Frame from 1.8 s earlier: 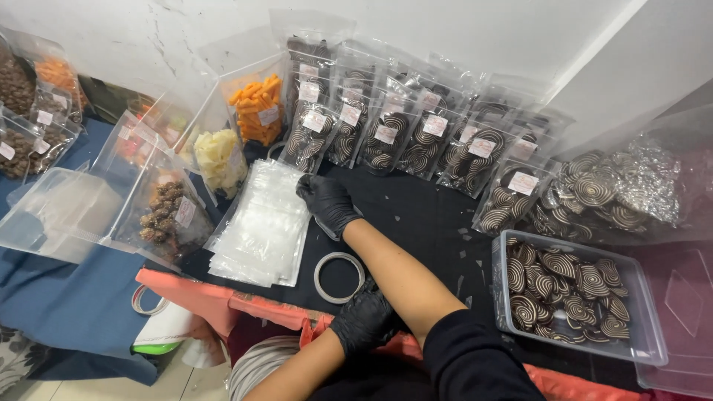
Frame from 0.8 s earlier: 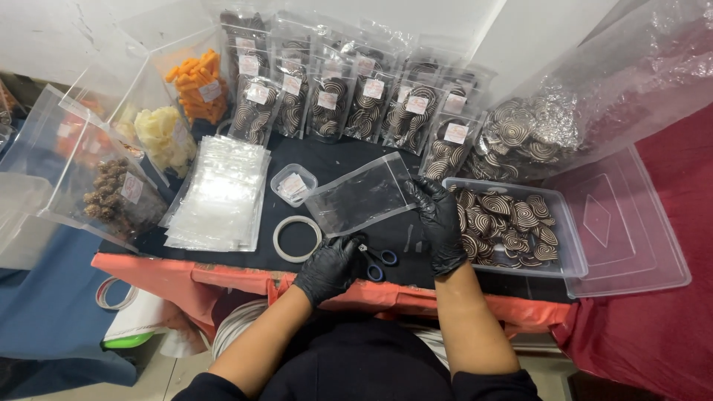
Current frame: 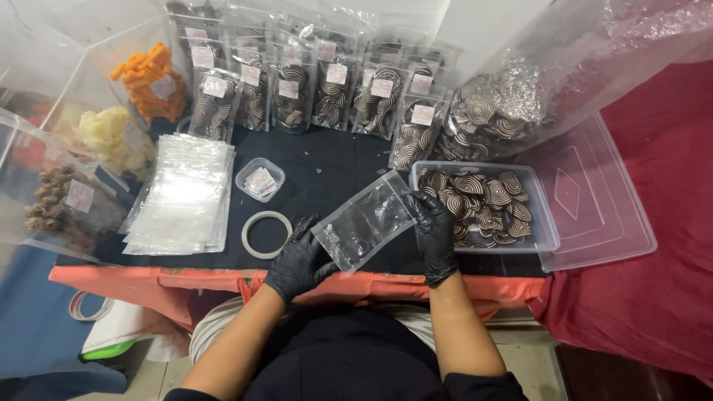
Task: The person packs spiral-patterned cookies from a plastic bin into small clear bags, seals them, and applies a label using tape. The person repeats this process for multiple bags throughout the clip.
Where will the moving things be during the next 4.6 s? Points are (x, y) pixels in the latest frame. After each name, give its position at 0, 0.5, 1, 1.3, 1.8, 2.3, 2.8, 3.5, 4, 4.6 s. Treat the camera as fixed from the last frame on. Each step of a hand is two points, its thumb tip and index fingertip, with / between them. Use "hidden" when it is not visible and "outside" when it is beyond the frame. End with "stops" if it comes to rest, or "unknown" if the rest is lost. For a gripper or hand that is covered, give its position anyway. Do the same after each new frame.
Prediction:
clear zip bag: (365, 222) (343, 220) (352, 205) (345, 203) (375, 205) (356, 224) (374, 236) (358, 217) (372, 217) (370, 220)
left hand: (335, 263)/(330, 226) (365, 247)/(354, 222) (364, 244)/(352, 227) (370, 239)/(365, 244) (378, 250)/(382, 195) (387, 244)/(392, 215) (372, 239)/(374, 223) (361, 231)/(367, 196) (367, 242)/(381, 196) (374, 245)/(383, 203)
right hand: (415, 201)/(415, 191) (375, 242)/(378, 231) (367, 242)/(367, 237) (364, 248)/(362, 220) (403, 231)/(403, 215) (406, 229)/(387, 228) (377, 256)/(371, 248) (487, 225)/(490, 212) (415, 220)/(416, 207) (402, 227)/(405, 217)

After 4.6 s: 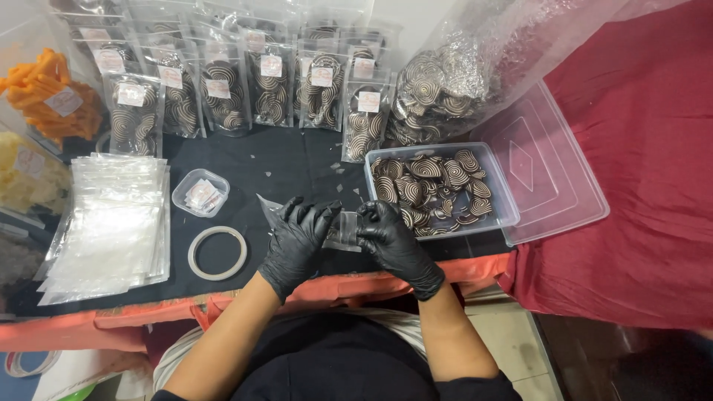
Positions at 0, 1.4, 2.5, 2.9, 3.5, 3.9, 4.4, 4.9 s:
spiral cookie: hidden hidden (461, 191) (358, 220) hidden hidden hidden hidden
spiral cookie: hidden hidden hidden hidden hidden (464, 199) (401, 205) (349, 235)
right hand: (358, 229)/(360, 218) (448, 179)/(446, 166) (461, 190)/(469, 171) (368, 223)/(373, 217) (435, 201)/(436, 190) (460, 204)/(464, 198) (402, 209)/(412, 198) (353, 227)/(351, 223)

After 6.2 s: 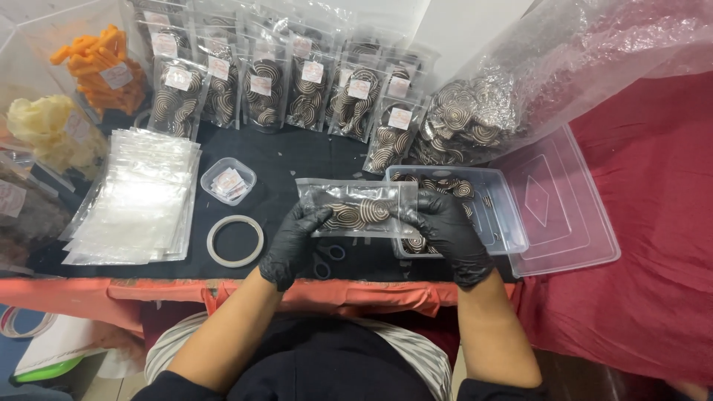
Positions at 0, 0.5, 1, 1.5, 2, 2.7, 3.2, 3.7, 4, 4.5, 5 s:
clear zip bag: (356, 208) (359, 226) (350, 224) (349, 234) (342, 218) (348, 211) (347, 218) (346, 220) (346, 223) (347, 225) (348, 234)
small spiral cookie: hidden hidden hidden hidden hidden (418, 211) (361, 229) (359, 231) (360, 234) (360, 236) (359, 247)
spiral cookie: hidden hidden hidden hidden hidden hidden hidden hidden (458, 218) (428, 215) (379, 228)
left hand: (338, 208)/(330, 193) (340, 224)/(336, 216) (331, 218)/(329, 211) (338, 236)/(335, 225) (340, 224)/(337, 206) (344, 225)/(343, 204) (341, 229)/(342, 210) (337, 231)/(337, 216) (336, 233)/(336, 217) (339, 236)/(340, 220) (335, 249)/(338, 231)
right hand: (396, 215)/(395, 209) (382, 235)/(389, 218) (381, 227)/(388, 208) (377, 242)/(365, 231) (438, 209)/(435, 200) (428, 212)/(432, 195) (443, 197)/(443, 189) (467, 202)/(468, 198) (455, 220)/(459, 207) (432, 221)/(446, 200) (396, 234)/(395, 223)

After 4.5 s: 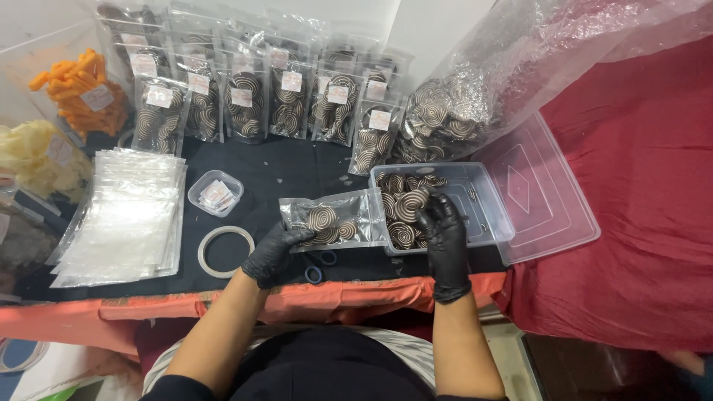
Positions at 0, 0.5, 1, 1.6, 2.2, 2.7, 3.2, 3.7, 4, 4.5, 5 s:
spiral cookie: (411, 205) (365, 222) (342, 224) (333, 221) (331, 213) (334, 214) hidden hidden hidden hidden hidden
spiral cookie: hidden hidden hidden hidden (455, 227) (436, 198) (362, 225) (359, 228) (355, 219) stops
spiral cookie: hidden hidden hidden hidden hidden hidden hidden hidden hidden (453, 207) (463, 193)
left hand: (325, 231)/(326, 216) (322, 244)/(324, 227) (322, 243)/(323, 222) (321, 238)/(322, 217) (323, 232)/(320, 212) (324, 232)/(322, 211) (326, 236)/(326, 216) (324, 238)/(327, 220) (317, 227)/(316, 205) (321, 228)/(321, 208) (315, 224)/(314, 204)
right hand: (415, 210)/(427, 189) (381, 226)/(380, 215) (372, 226)/(372, 213) (371, 219)/(372, 198) (450, 236)/(455, 213) (444, 202)/(453, 192) (373, 224)/(377, 214) (375, 229)/(376, 220) (413, 202)/(412, 192) (451, 209)/(460, 200) (434, 231)/(435, 217)

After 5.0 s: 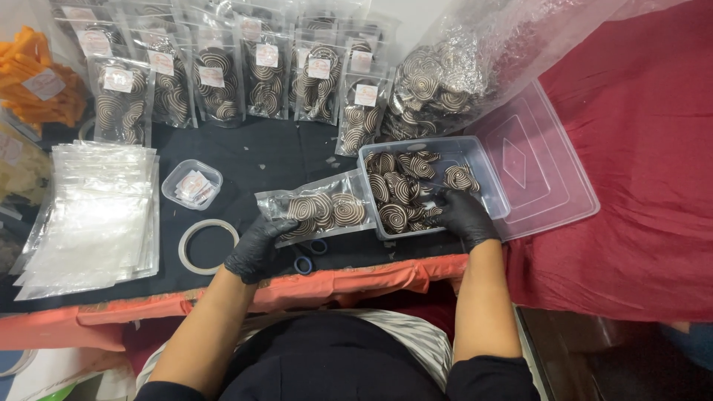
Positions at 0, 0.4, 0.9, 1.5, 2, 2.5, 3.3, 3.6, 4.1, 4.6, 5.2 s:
clear zip bag: (316, 208) (313, 207) (315, 208) (315, 212) (313, 215) (308, 216) (326, 273) (316, 281) (316, 291) (311, 276) (299, 254)
small spiral cookie: hidden hidden hidden hidden (410, 188) (359, 195) hidden hidden hidden hidden hidden
left hand: (303, 219)/(302, 197) (306, 217)/(304, 196) (305, 219)/(303, 198) (306, 221)/(305, 203) (310, 221)/(306, 201) (306, 220)/(306, 202) (342, 268)/(344, 246) (339, 271)/(336, 255) (339, 266)/(335, 254) (317, 231)/(317, 226) (291, 204)/(299, 205)
right hand: (430, 218)/(431, 202) (432, 193)/(430, 187) (456, 179)/(458, 171) (438, 183)/(440, 178) (418, 179)/(416, 176) (366, 196)/(361, 185) (343, 216)/(337, 206) (339, 247)/(335, 245) (340, 263)/(339, 252) (324, 236)/(327, 224) (324, 207)/(327, 202)

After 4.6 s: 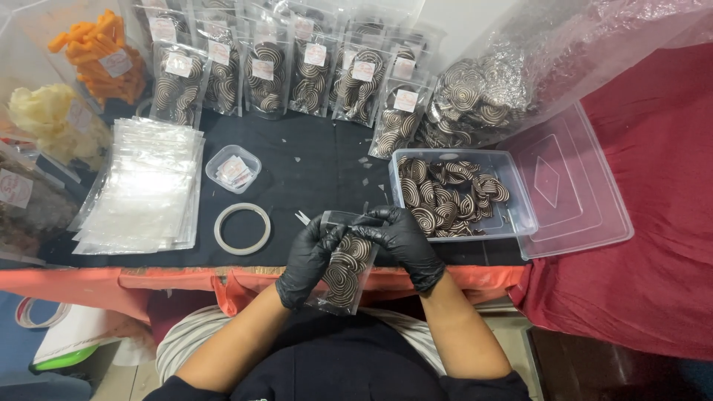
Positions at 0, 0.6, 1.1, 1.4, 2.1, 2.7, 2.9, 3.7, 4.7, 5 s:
clear zip bag: (343, 263) (334, 241) (346, 188) (339, 174) (335, 168) stops
small white label: hidden hidden hidden hidden hidden hidden hidden (309, 192) (300, 207) (301, 207)
left hand: (349, 223)/(349, 218) (326, 194)/(333, 197) (339, 227)/(316, 190) (346, 241)/(344, 211) (345, 244)/(342, 212) (346, 246)/(343, 212) (345, 246)/(342, 211) (287, 258)/(285, 251) (282, 220)/(275, 214) (285, 215)/(275, 215)
right hand: (354, 228)/(357, 218) (357, 201)/(359, 197) (356, 155)/(356, 149) (347, 141)/(347, 128) (232, 178)/(225, 167) (226, 163)/(223, 162) (235, 147)/(234, 140) (313, 186)/(311, 179) (316, 194)/(318, 189) (317, 196)/(321, 194)

